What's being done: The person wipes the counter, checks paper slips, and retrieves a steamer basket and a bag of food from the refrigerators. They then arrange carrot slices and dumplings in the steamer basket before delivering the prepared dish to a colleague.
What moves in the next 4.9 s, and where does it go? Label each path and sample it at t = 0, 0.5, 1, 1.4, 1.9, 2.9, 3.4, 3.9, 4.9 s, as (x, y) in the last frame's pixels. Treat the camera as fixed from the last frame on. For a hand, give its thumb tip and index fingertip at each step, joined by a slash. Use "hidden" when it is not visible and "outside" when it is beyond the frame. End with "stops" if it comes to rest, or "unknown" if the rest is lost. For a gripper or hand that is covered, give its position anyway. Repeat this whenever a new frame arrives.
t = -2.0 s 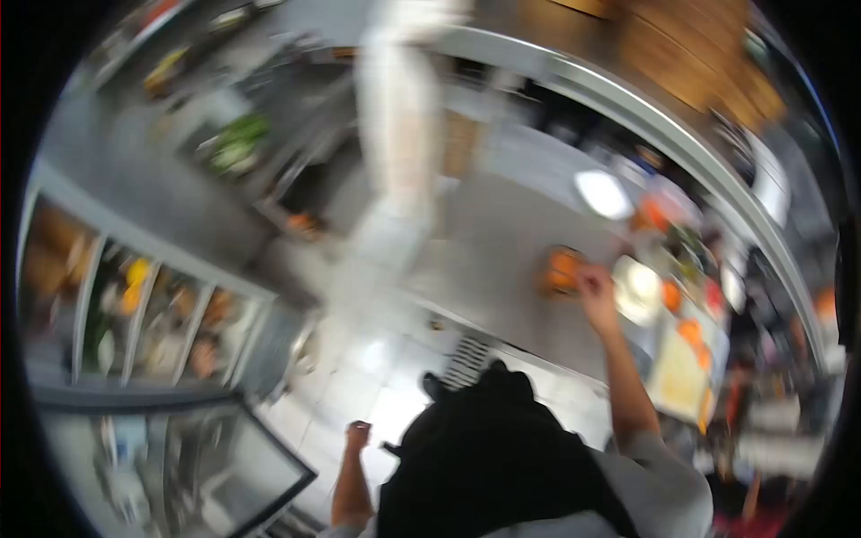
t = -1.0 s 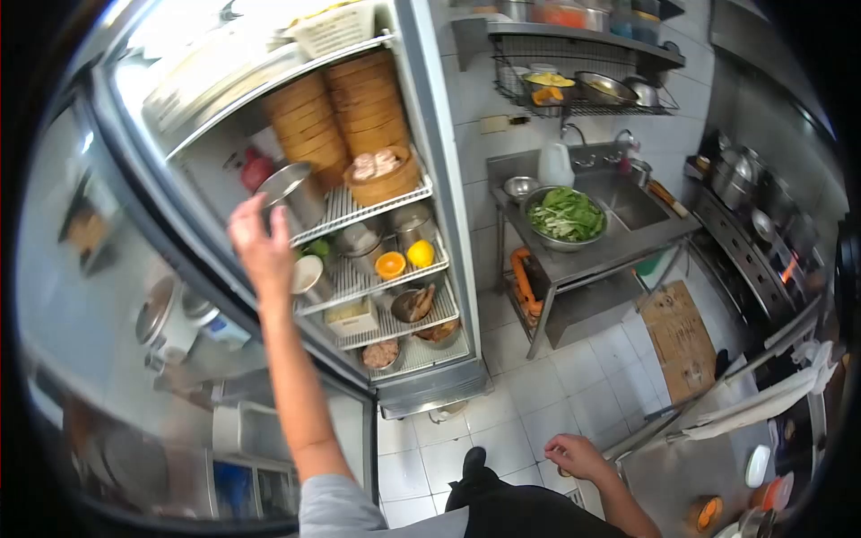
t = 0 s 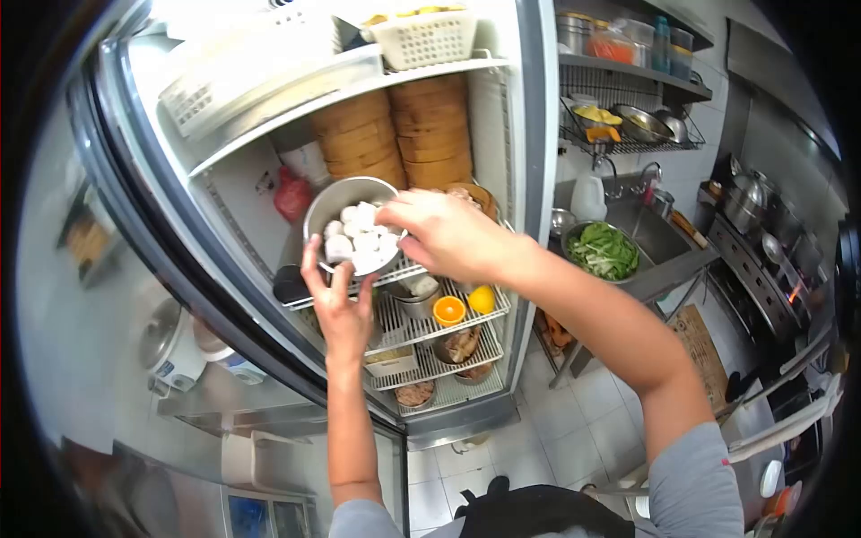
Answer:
steel pot of dumplings: (355, 227) (367, 224) (373, 228) (380, 234) (385, 232) (384, 233) hidden hidden hidden
handful of white dumplings: hidden hidden (381, 228) (380, 214) (394, 174) (590, 433) hidden hidden outside
left hand: (370, 272)/(354, 263) (377, 264)/(361, 253) (378, 258)/(353, 234) (373, 246)/(353, 216) (385, 217)/(387, 220) (431, 188)/(407, 192) unknown
right hand: (402, 236)/(391, 224) (378, 243)/(384, 220) (374, 242)/(367, 237) (367, 218)/(356, 214) (379, 162)/(382, 165) (601, 435)/(592, 419) unknown

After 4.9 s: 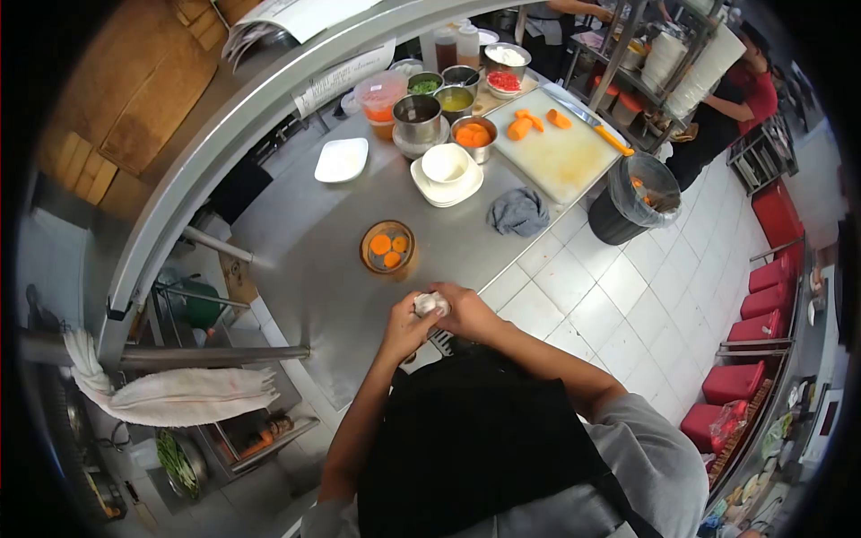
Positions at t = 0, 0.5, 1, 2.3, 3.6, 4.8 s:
small bamboo steamer basket: (387, 249) (387, 249) (387, 249) (387, 249) (390, 250) (311, 247)
handful of white dumplings: (430, 305) (419, 323) (431, 277) (393, 256) (389, 251) hidden
left hand: (441, 308)/(435, 303) (432, 322)/(423, 322) (377, 298)/(364, 287) (349, 236)/(348, 238) (379, 261)/(373, 228) (339, 364)/(336, 356)
right hand: (434, 314)/(432, 287) (427, 339)/(427, 323) (437, 286)/(422, 266) (380, 258)/(377, 228) (390, 242)/(395, 228) (306, 268)/(295, 234)

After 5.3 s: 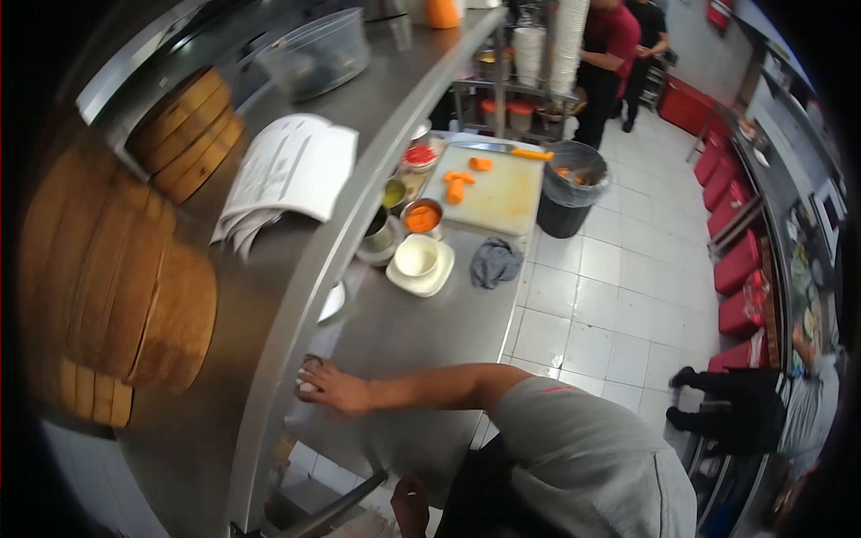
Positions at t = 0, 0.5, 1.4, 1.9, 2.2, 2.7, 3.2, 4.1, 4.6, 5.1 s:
gray wiping cloth: (495, 264) (494, 260) (470, 272) stops
orange-handled knife: (506, 149) (506, 149) (506, 149) (498, 146) (493, 152) (530, 160) (529, 176) (531, 183) (531, 177) (532, 172)
carrot chunk: (480, 164) (480, 164) (480, 164) (480, 164) (481, 164) (499, 177) (504, 172) stops
left hand: (421, 481)/(411, 473) (475, 417)/(466, 405) (486, 279)/(479, 264) (475, 178)/(461, 165) (477, 163)/(469, 150) (501, 173)/(492, 175) (506, 170)/(501, 163) stops
right hand: (335, 414)/(306, 388) (502, 276)/(496, 252) (513, 228)/(508, 217) (528, 150)/(522, 137) (522, 155)/(512, 143) (556, 161)/(552, 160) (557, 183)/(554, 177) (569, 190)/(561, 182) (555, 176)/(554, 177) (558, 178)/(560, 178)

